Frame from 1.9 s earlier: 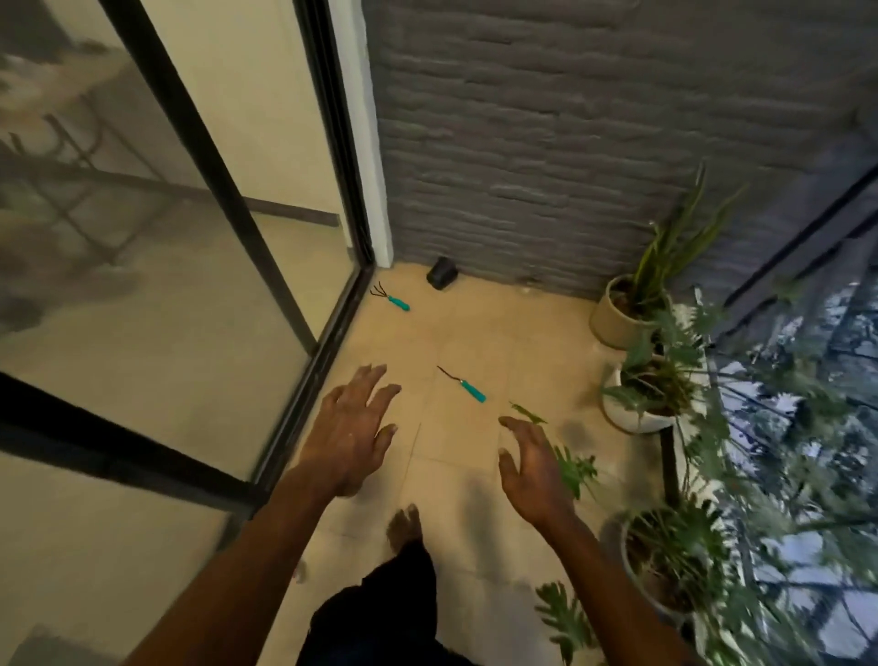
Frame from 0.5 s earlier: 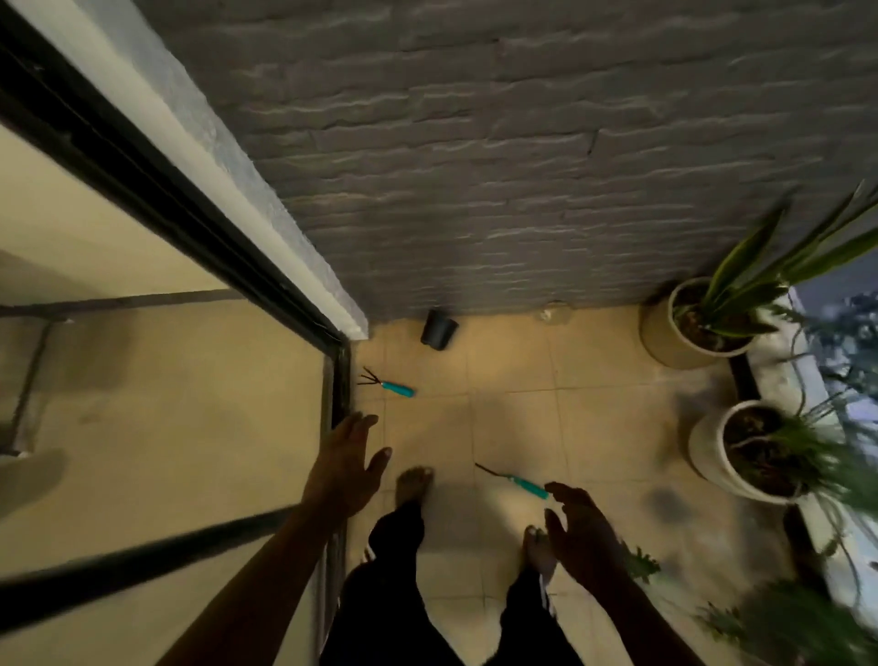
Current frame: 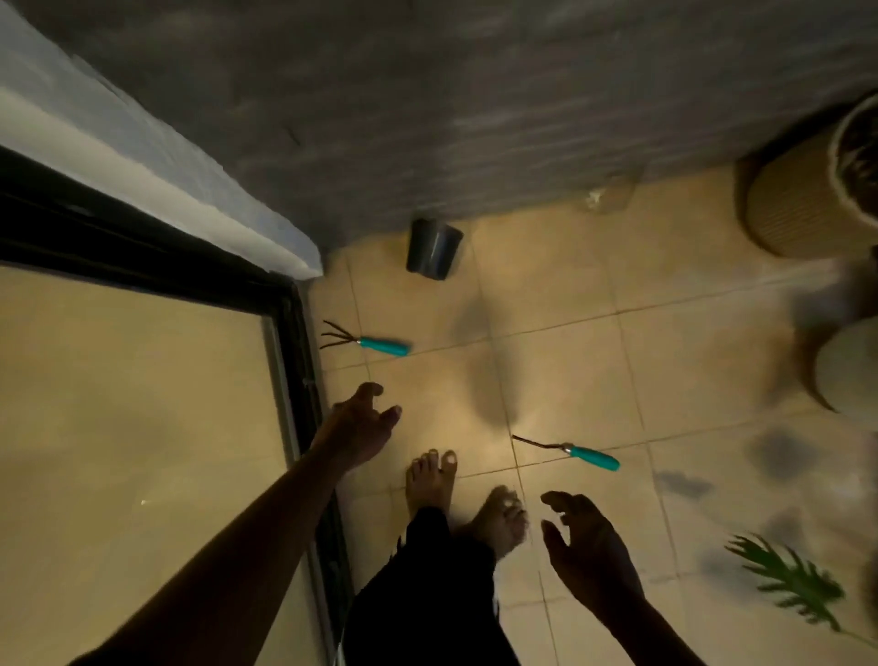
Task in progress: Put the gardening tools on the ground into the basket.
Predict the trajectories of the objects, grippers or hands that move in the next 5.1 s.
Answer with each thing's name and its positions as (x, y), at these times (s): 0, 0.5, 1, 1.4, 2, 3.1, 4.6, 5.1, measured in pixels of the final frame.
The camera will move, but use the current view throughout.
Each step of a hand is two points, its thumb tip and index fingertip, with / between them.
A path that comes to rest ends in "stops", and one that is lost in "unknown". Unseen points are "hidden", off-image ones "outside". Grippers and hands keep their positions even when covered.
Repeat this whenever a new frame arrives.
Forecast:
three-pronged hand rake with teal handle: (366, 342) (363, 342) (382, 332) (613, 326) hidden hidden hidden hidden
single-prong weeder with teal handle: (569, 449) (560, 449) (568, 433) (700, 390) hidden hidden hidden hidden
left hand: (400, 403)/(381, 391) (411, 386)/(407, 391) (445, 437)/(427, 420) (629, 419)/(609, 437) unknown
right hand: (541, 521)/(542, 492) (561, 467)/(565, 424) (566, 439)/(569, 429) (708, 382)/(712, 381) unknown

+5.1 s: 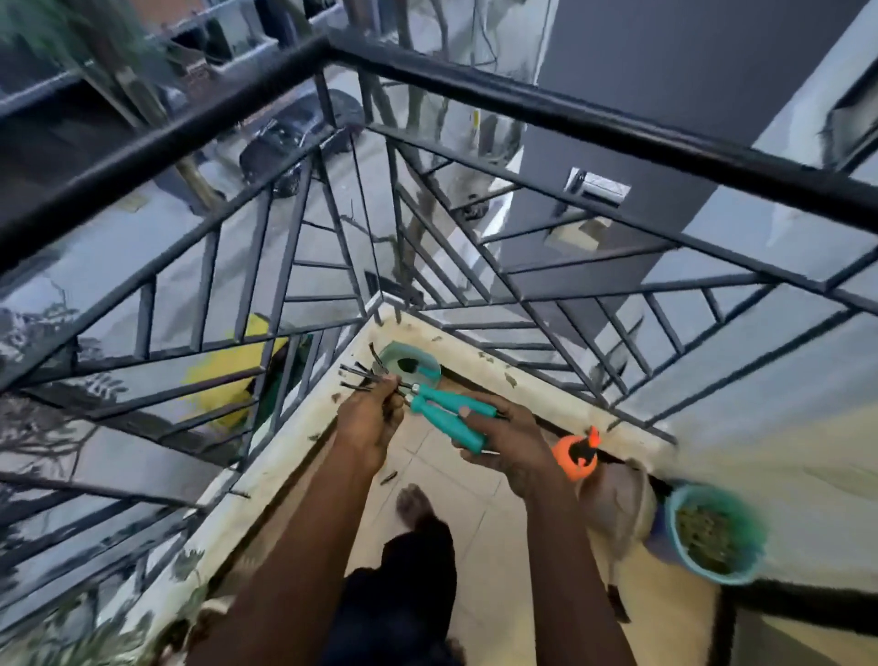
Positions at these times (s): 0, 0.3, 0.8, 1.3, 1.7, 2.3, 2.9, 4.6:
three-pronged hand rake with teal handle: (418, 397) (410, 338) (419, 360) (412, 374) stops
single-prong weeder with teal handle: (424, 408) (417, 343) (426, 354) (418, 370) stops
left hand: (397, 382)/(399, 384) (394, 323)/(395, 327) (398, 356)/(396, 363) (421, 392)/(416, 402) (406, 377)/(397, 386) (356, 329)/(342, 342) (342, 505)/(308, 520) outside
right hand: (460, 413)/(462, 398) (452, 332)/(450, 327) (439, 356)/(441, 351) (422, 371)/(427, 370) (431, 366)/(431, 357) (401, 323)/(390, 315) (368, 433)/(342, 425) outside

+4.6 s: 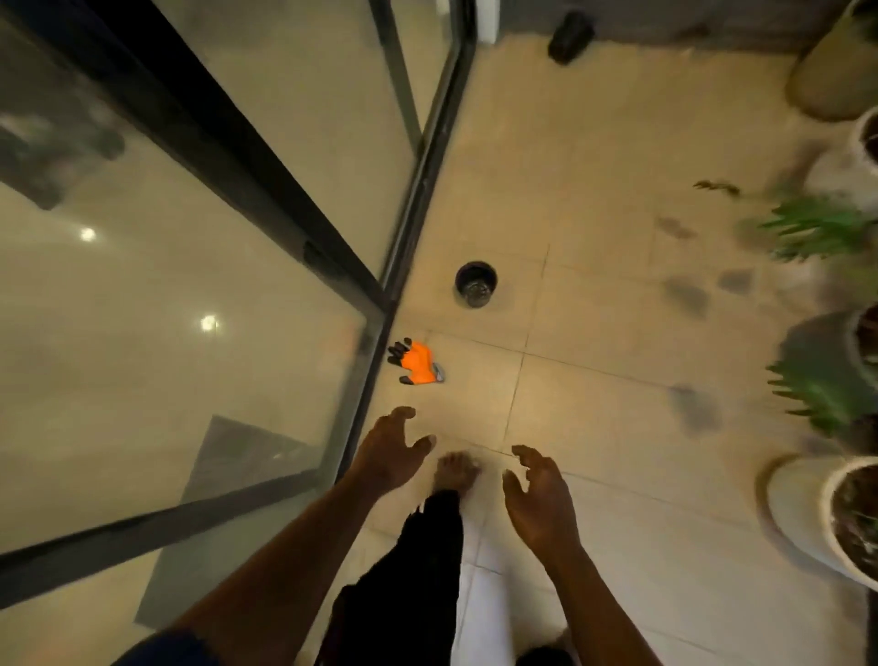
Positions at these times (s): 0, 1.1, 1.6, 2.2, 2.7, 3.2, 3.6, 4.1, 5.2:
orange and grey gardening glove: (417, 363) (480, 359) (669, 524) outside outside outside outside outside hidden
left hand: (431, 441)/(412, 420) (480, 380)/(473, 373) (645, 542)/(657, 535) outside outside outside outside outside unknown
right hand: (506, 478)/(511, 451) (532, 434)/(534, 431) (698, 589)/(694, 593) outside outside outside outside outside outside

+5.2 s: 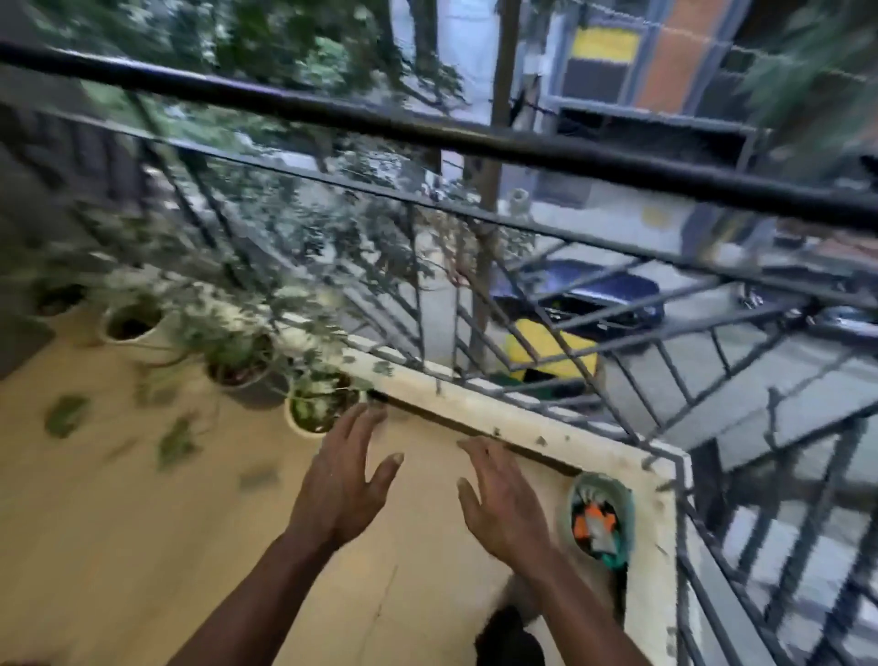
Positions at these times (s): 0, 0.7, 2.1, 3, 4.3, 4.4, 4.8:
small black plastic pot: outside outside outside outside outside (9, 403) (356, 521)
left hand: (398, 453)/(385, 414) outside outside outside outside outside (238, 483)/(280, 481)
right hand: (462, 483)/(458, 442) (66, 571)/(53, 542) outside outside outside outside (394, 601)/(428, 561)

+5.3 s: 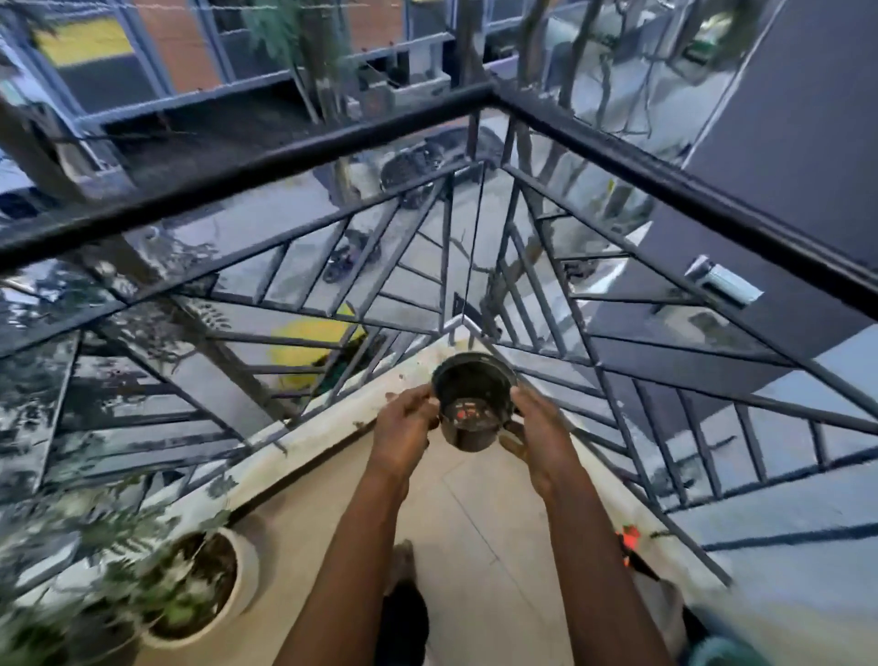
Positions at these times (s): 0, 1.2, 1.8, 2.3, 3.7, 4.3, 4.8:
small black plastic pot: (472, 401) (496, 432) (496, 422) (496, 422) hidden hidden hidden
left hand: (434, 404)/(445, 392) (489, 438)/(481, 434) (446, 395)/(437, 385) (309, 354)/(292, 337) outside unknown
right hand: (510, 388)/(505, 382) (507, 426)/(510, 432) (485, 383)/(496, 376) (348, 355)/(352, 338) outside outside unknown

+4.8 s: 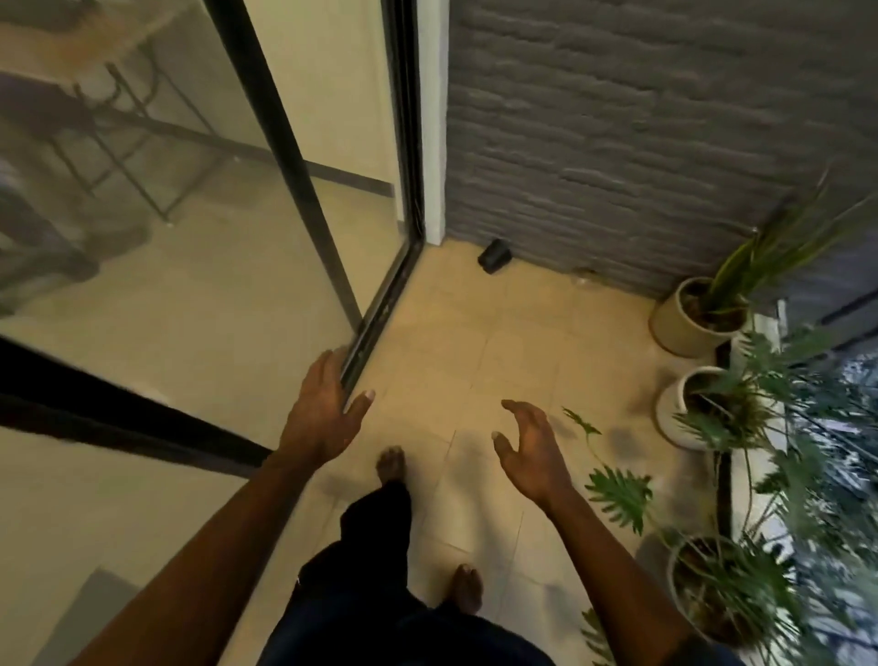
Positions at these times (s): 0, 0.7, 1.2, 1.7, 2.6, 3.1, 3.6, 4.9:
small black plastic pot: (494, 255) (494, 255) (494, 255) (494, 255) (495, 258) (544, 219) (681, 101) (528, 503)
left hand: (368, 391)/(340, 350) (394, 204)/(381, 181) (447, 166)/(447, 144) (480, 194)/(480, 183) (496, 254)/(487, 252) (543, 207)/(535, 216) (675, 83)/(675, 101) (560, 473)/(607, 554)
right hand: (498, 436)/(505, 405) (491, 257)/(508, 235) (518, 208)/(533, 203) (526, 224)/(534, 227) (501, 250)/(506, 264) (562, 213)/(558, 224) (697, 102)/(706, 100) (465, 515)/(472, 586)

